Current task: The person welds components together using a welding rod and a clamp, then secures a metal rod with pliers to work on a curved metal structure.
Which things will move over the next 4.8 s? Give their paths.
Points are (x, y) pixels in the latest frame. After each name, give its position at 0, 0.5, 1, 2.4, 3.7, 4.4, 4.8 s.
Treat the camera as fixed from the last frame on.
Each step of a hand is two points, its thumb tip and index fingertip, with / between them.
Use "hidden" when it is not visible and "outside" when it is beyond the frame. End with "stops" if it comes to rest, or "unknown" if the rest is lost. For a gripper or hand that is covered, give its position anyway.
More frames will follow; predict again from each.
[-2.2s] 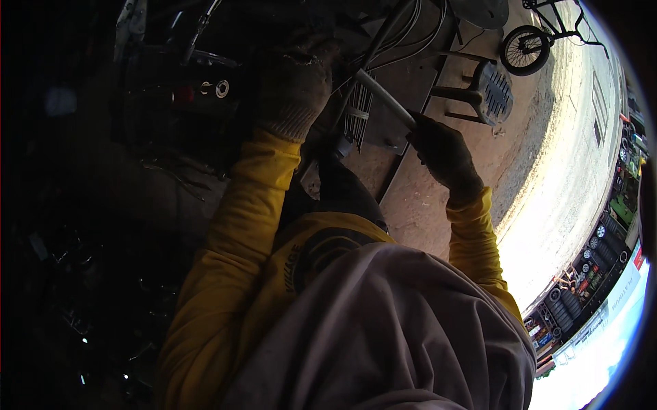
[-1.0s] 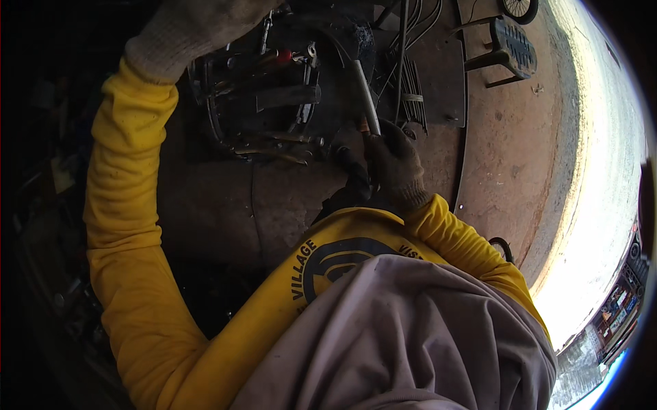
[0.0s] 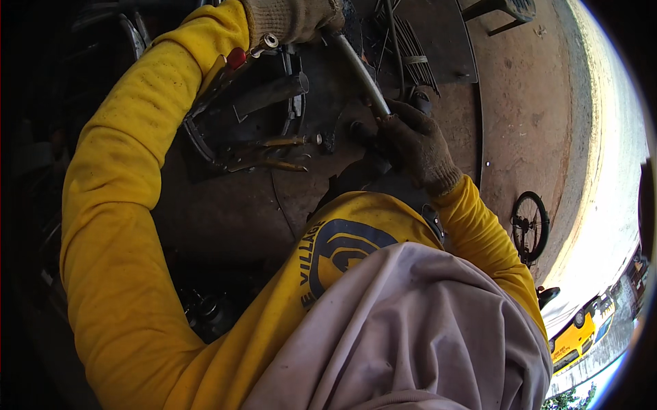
short silver metal pipe: (363, 77) (360, 81) (354, 85) (347, 87) (344, 93) (347, 93) (383, 126)
left hand: (314, 35)/(316, 33) (313, 38)/(314, 38) (311, 30)/(320, 31) (315, 35)/(320, 32) (309, 33)/(322, 34) (316, 33)/(326, 30) (330, 22)/(345, 11)
right hand: (387, 119)/(376, 112) (372, 129)/(368, 115) (356, 135)/(354, 120) (342, 133)/(358, 110) (314, 146)/(346, 108) (327, 135)/(350, 110) (395, 174)/(394, 153)

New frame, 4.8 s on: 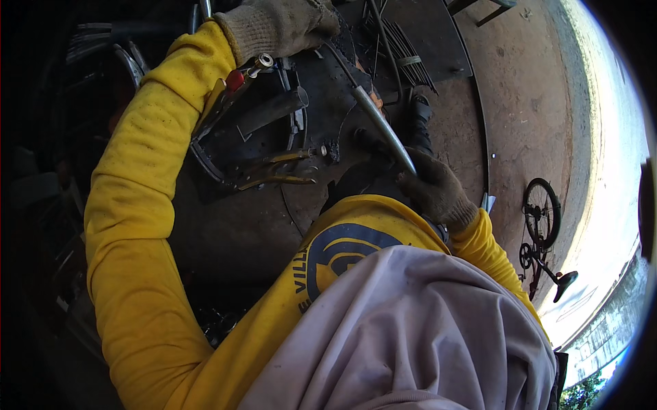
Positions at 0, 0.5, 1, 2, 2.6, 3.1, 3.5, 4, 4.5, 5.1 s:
short silver metal pipe: (385, 130) (420, 46) (414, 30) (420, 50) stops
thin curved metal rod: (339, 60) (339, 60) (340, 58) (281, 228) (347, 234) (344, 207) (383, 189) (407, 168) (407, 179) hidden
thin curved metal rod: hidden hidden hidden (407, 39) (365, 153) (371, 176) (393, 187) (417, 164) (419, 175) hidden
left hand: (321, 33)/(334, 21) (307, 46)/(323, 43) (322, 24)/(320, 15) (287, 168)/(279, 153) (298, 243)/(304, 236) (320, 212)/(285, 203) (412, 232)/(421, 200) (450, 247)/(457, 223) (433, 253)/(437, 237) (433, 263)/(440, 240)
right hand: (402, 176)/(399, 156) (430, 72)/(431, 58) (438, 44)/(431, 35) (462, 81)/(447, 85) (435, 194)/(415, 182) (430, 219)/(409, 206) (440, 211)/(420, 197) (444, 208)/(427, 204) (438, 230)/(420, 216) (449, 255)/(417, 225)

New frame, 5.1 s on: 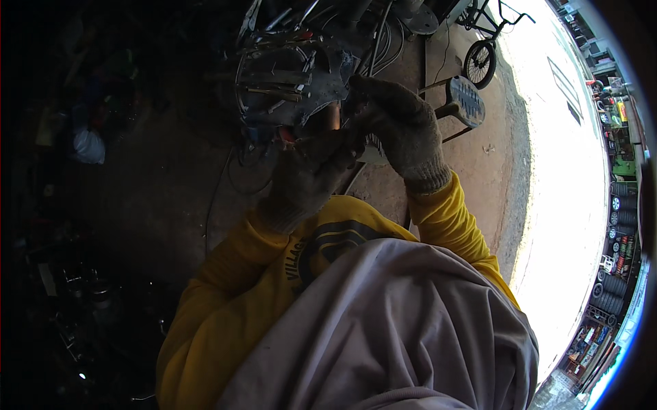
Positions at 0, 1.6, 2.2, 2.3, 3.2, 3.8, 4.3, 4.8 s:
thin curved metal rod: hidden (314, 127) (316, 119) (315, 119) (291, 145) (269, 152) (252, 159) (193, 109)
thin curved metal rod: hidden (318, 126) (321, 118) (321, 118) (296, 144) (289, 130) (269, 138) hidden
left hand: (350, 148)/(358, 133) (297, 102)/(317, 99) (295, 87)/(314, 93) (293, 87)/(312, 92) (271, 123)/(282, 119) (248, 137)/(255, 129) (246, 163)/(254, 144) (188, 131)/(190, 124)
right hand: (365, 112)/(353, 85) (367, 156)/(347, 138) (356, 169)/(345, 157) (356, 172)/(344, 152) (322, 173)/(316, 163) (304, 156)/(300, 151) (294, 157)/(284, 149) (288, 117)/(287, 90)

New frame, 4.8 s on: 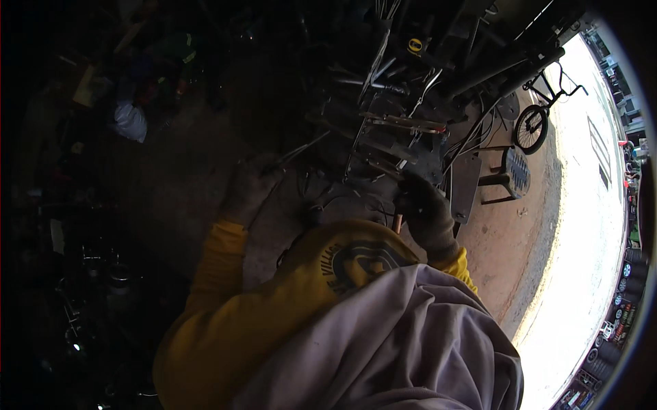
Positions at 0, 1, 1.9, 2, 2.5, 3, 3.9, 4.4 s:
thin curved metal rod: (293, 154) (340, 157) (307, 130) (310, 134) (313, 148) (312, 146) (325, 144) (326, 140)
left hand: (284, 177)/(285, 169) (322, 156)/(332, 149) (306, 140)/(310, 133) (310, 140)/(314, 133) (302, 134)/(314, 128) (307, 134)/(315, 131) (318, 138)/(329, 137) (328, 144)/(332, 143)
right hand: (401, 203)/(405, 176) (372, 208)/(375, 198) (360, 229)/(366, 214) (365, 231)/(373, 217) (388, 227)/(388, 214) (363, 219)/(364, 212) (327, 173)/(328, 167) (326, 178)/(326, 177)

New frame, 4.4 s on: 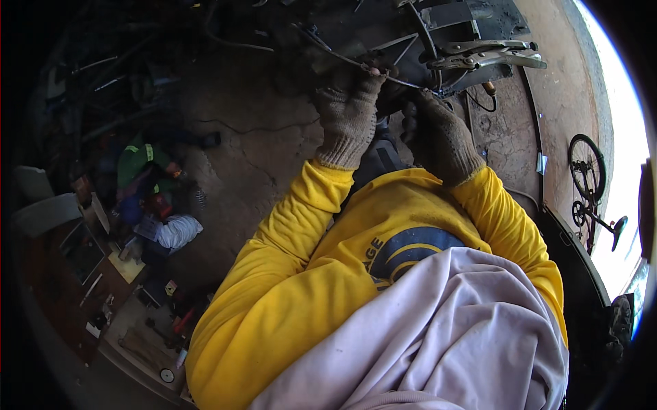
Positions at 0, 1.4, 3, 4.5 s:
left hand: (377, 71)/(377, 65) (361, 120)/(363, 104) (373, 69)/(371, 59) (382, 64)/(387, 62)
right hand: (410, 107)/(405, 104) (406, 132)/(395, 110) unknown

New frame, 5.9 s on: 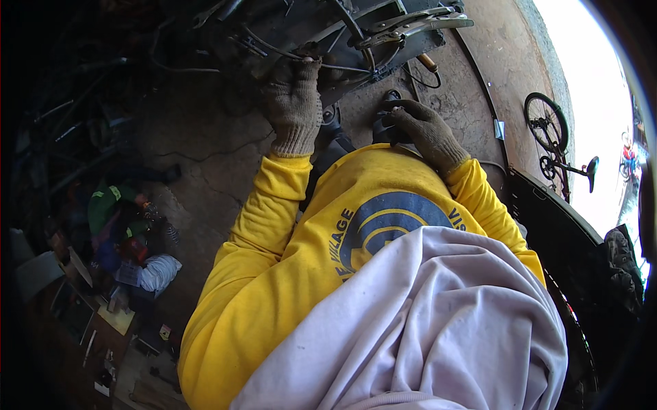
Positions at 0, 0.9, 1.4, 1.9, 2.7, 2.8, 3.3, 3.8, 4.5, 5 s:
thin curved metal rod: (305, 59) (302, 58) (294, 61) (373, 106) (286, 79) (287, 74) (301, 67) (302, 70) (301, 59) (306, 56)
left hand: (312, 58)/(318, 57) (317, 59)/(320, 60) (314, 60)/(317, 60) (330, 121)/(344, 97) (306, 77)/(311, 72) (296, 70)/(304, 66) (311, 64)/(315, 59) (308, 67)/(311, 59) (325, 66)/(326, 66) (322, 57)/(328, 54)
right hand: (394, 111)/(385, 109) (393, 109)/(383, 109) (391, 109)/(381, 109) (369, 110)/(358, 114) (356, 105)/(344, 117) (366, 108)/(352, 115) (397, 107)/(382, 108) stops

